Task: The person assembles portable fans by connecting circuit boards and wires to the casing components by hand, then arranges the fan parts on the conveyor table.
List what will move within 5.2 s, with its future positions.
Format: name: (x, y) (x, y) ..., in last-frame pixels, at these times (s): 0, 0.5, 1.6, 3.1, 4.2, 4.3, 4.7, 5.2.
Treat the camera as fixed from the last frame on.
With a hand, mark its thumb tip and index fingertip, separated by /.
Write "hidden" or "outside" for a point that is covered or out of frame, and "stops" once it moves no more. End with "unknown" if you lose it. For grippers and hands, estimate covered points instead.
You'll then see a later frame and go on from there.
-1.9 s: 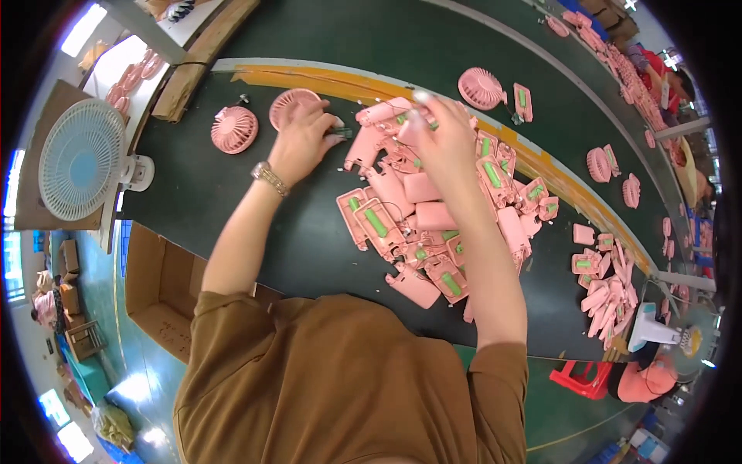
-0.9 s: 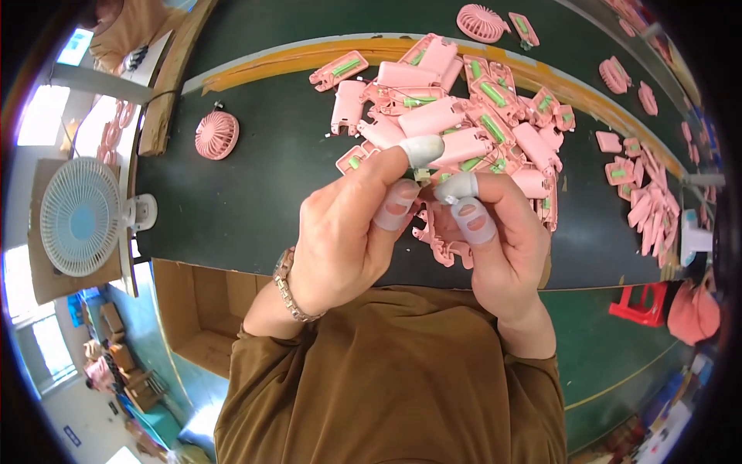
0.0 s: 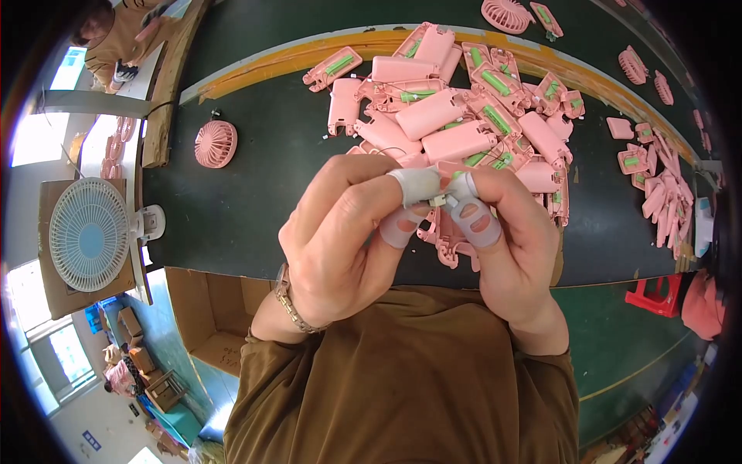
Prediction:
pink fan head with circuit board: hidden (377, 231) (365, 229) (409, 214) (411, 250) (424, 243) (425, 255) outside
pink casing with green battery: (452, 240) (446, 239) (432, 248) (443, 233) (462, 247) (464, 249) (453, 258) outside
left hand: (410, 205)/(414, 178) (412, 219)/(406, 198) (404, 220)/(399, 198) (403, 199)/(408, 176) (424, 223)/(414, 197) (421, 229)/(410, 206) (409, 246)/(408, 235) outside
right hand: (457, 221)/(455, 206) (442, 214)/(441, 202) (449, 216)/(443, 204) (453, 217)/(447, 196) (467, 206)/(461, 195) (464, 216)/(461, 202) (440, 239)/(443, 226) (523, 94)/(530, 77)

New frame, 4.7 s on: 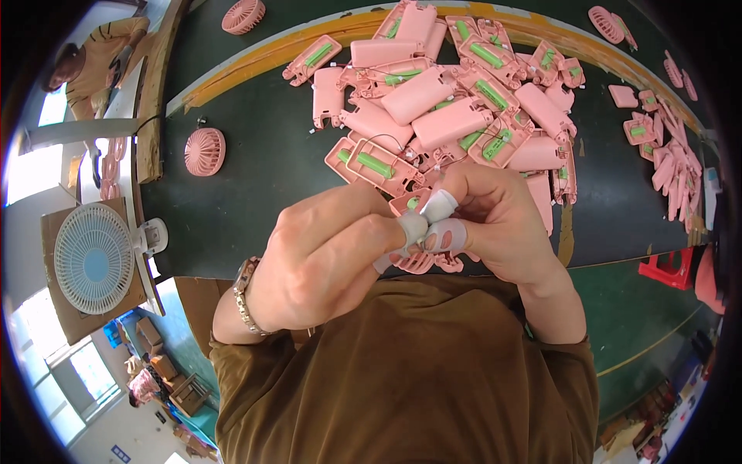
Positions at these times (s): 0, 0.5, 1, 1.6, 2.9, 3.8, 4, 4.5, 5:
pink fan head with circuit board: (414, 260) outside outside outside outside hidden hidden hidden hidden
pink fan head with circuit board: (242, 15) (242, 15) outside (271, 14) (416, 173) (436, 205) (459, 211) outside outside
pink fan head with circuit board: hidden hidden hidden hidden (234, 16) (234, 16) (234, 16) outside outside
pink casing with green battery: (448, 258) outside outside stops
pink casing with green battery: hidden hidden (491, 65) (483, 67) (508, 225) (499, 229) (510, 239) outside outside
pink casing with green battery: hidden hidden hidden hidden hidden hidden hidden (553, 167) (613, 186)
left hand: (400, 248)/(396, 238) outside (306, 6)/outside (331, 7)/(321, 2) (468, 187)/(473, 144) (433, 191)/(445, 167) (448, 197)/(458, 172) outside outside
right hand: (431, 239)/(434, 224) (517, 68)/(522, 49) (512, 74)/(501, 65) (521, 84)/(507, 67) (510, 194)/(519, 165) (482, 194)/(491, 167) (489, 193)/(497, 167) (552, 132)/(572, 103) (641, 203)/(631, 199)

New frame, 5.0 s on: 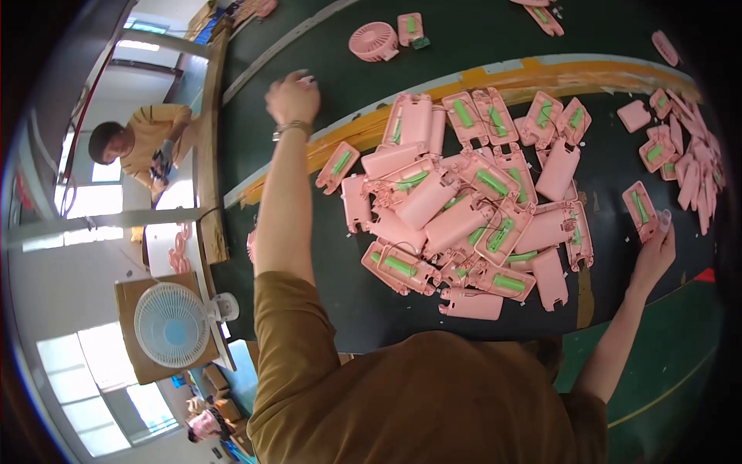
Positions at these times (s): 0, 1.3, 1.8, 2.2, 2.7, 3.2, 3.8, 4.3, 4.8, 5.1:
pink fan head with circuit board: (304, 81) (465, 342) (437, 358) (430, 335) (422, 310) (417, 319) (418, 321) (418, 322) (400, 19) (455, 45)
pink fan head with circuit board: hidden (241, 200) (241, 200) (241, 200) (241, 200) (241, 200) (241, 200) (241, 200) (241, 200) (307, 88)
pink casing with green battery: (640, 210) (511, 350) (491, 329) (490, 314) (484, 327) (552, 261) (553, 248) (491, 288) (442, 19) (496, 48)
left hand: (347, 81)/(346, 69) (452, 289)/(450, 256) (461, 307)/(463, 279) (448, 284)/(469, 280) (459, 290)/(472, 287) (468, 297)/(462, 276) (444, 310)/(436, 301) (446, 263)/(447, 252) (414, 51)/(412, 45) (315, 57)/(313, 52)
right hand: (668, 221)/(660, 217) (531, 331)/(519, 316) (500, 320)/(504, 307) (495, 306)/(498, 296) (495, 303)/(494, 279) (495, 307)/(500, 301) (478, 320)/(471, 311) (508, 253)/(505, 235) (588, 143)/(585, 134) (605, 141)/(602, 123)

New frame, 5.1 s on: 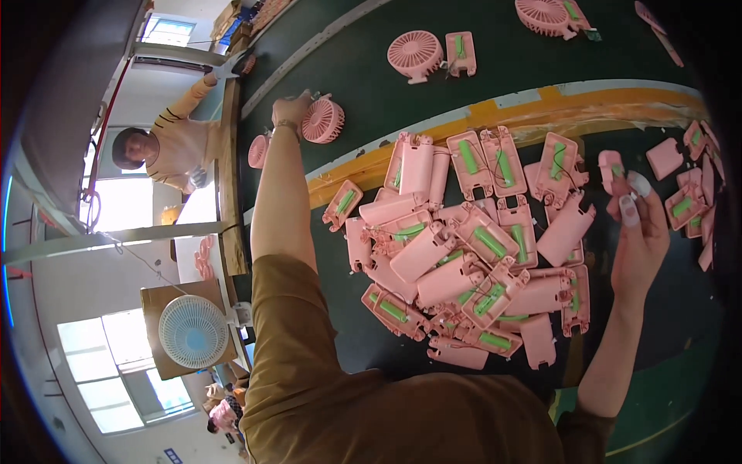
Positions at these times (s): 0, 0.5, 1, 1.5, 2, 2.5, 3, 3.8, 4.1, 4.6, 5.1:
pink fan head with circuit board: (321, 119) (324, 122) (280, 456) hidden hidden hidden (440, 377) (473, 363) (481, 359) (464, 279) outside
pink casing with green battery: (612, 174) (618, 204) (529, 361) (504, 385) (457, 347) (515, 357) (531, 362) (554, 337) (560, 350) (503, 221) (580, 7)
left hand: (333, 80)/(332, 73) (305, 97)/(304, 94) (373, 301)/(374, 242) (441, 376)/(444, 380) (434, 341)/(436, 330) (444, 369)/(448, 356) (427, 368)/(431, 371) (405, 371)/(402, 380) (415, 379)/(404, 382) (399, 265)/(398, 252) (431, 45)/(422, 33)
right hand: (633, 204)/(633, 181) (656, 221)/(652, 202) (530, 396)/(533, 369) (467, 417)/(465, 398) (462, 353)/(459, 348) (464, 388)/(472, 371) (456, 387)/(465, 380) (435, 384)/(442, 375) (431, 392)/(444, 377) (530, 249)/(539, 211) (587, 196)/(587, 181)

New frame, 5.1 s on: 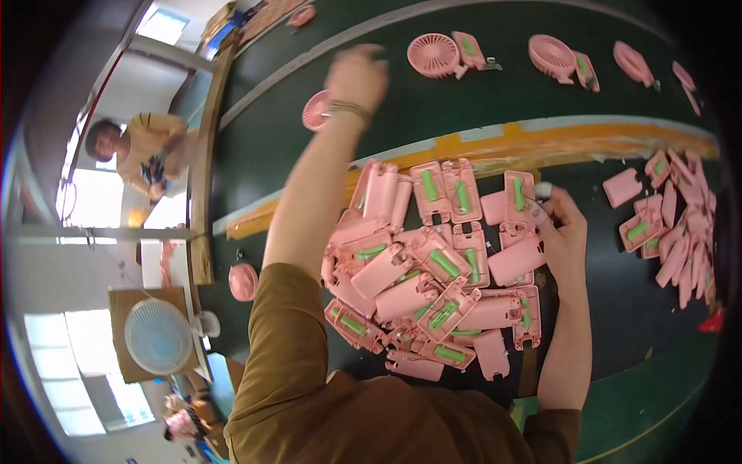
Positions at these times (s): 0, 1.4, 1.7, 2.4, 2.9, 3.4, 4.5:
pink fan head with circuit board: (319, 110) (364, 398) (364, 399) (334, 218) (324, 132) (411, 86) (411, 86)
pink fan head with circuit board: hidden (201, 288) (201, 288) (201, 288) (201, 288) (294, 146) (316, 362)
pink casing with green battery: (519, 197) (399, 406) (394, 407) (410, 427) (385, 110) (446, 90) (446, 90)
pink casing with green battery: (461, 191) (461, 191) (461, 191) (461, 191) (466, 182) (471, 181) (416, 317)
left hand: (421, 77)/(414, 64) (363, 377)/(360, 364) (367, 385)/(369, 371) (382, 408)/(375, 404) (386, 108)/(390, 102) (371, 132)/(377, 111) (329, 325)/(330, 310)
right hand: (547, 223)/(548, 210) (412, 384)/(411, 367) (401, 386)/(410, 372) (403, 406)/(417, 397) (480, 213)/(491, 185) (468, 215)/(466, 205) (456, 317)/(453, 304)

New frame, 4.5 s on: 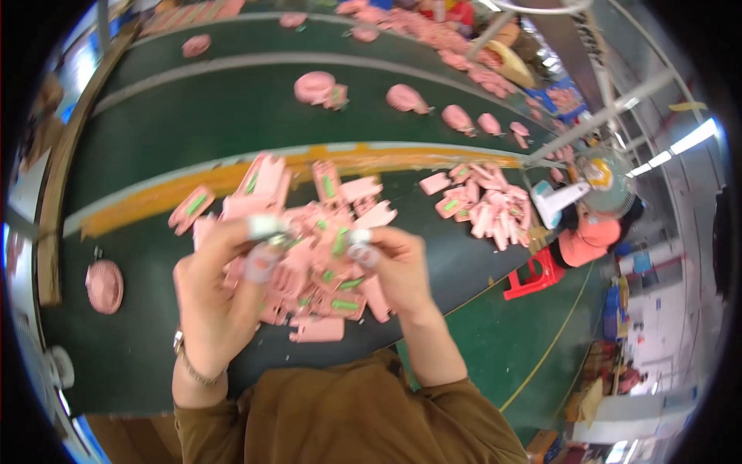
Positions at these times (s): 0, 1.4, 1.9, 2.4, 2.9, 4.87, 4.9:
pink fan head with circuit board: (282, 278) (316, 301) (341, 292) (262, 102) (340, 103) stops
pink fan head with circuit board: hidden (121, 140) (121, 140) (121, 140) (174, 95) (300, 227) (299, 223)
pink casing with green battery: (336, 246) (368, 297) (382, 293) (300, 86) (353, 92) stops
left hand: (268, 252)/(270, 232) (307, 287)/(309, 277) (315, 276)/(320, 267) (302, 116)/(307, 106) (244, 108)/(251, 98) (274, 220)/(258, 177) (272, 219)/(255, 176)
right hand: (358, 255)/(352, 245) (343, 281)/(350, 266) (351, 270)/(349, 251) (380, 267)/(374, 246) (369, 267)/(374, 242) (443, 241)/(447, 232) (443, 243)/(447, 234)

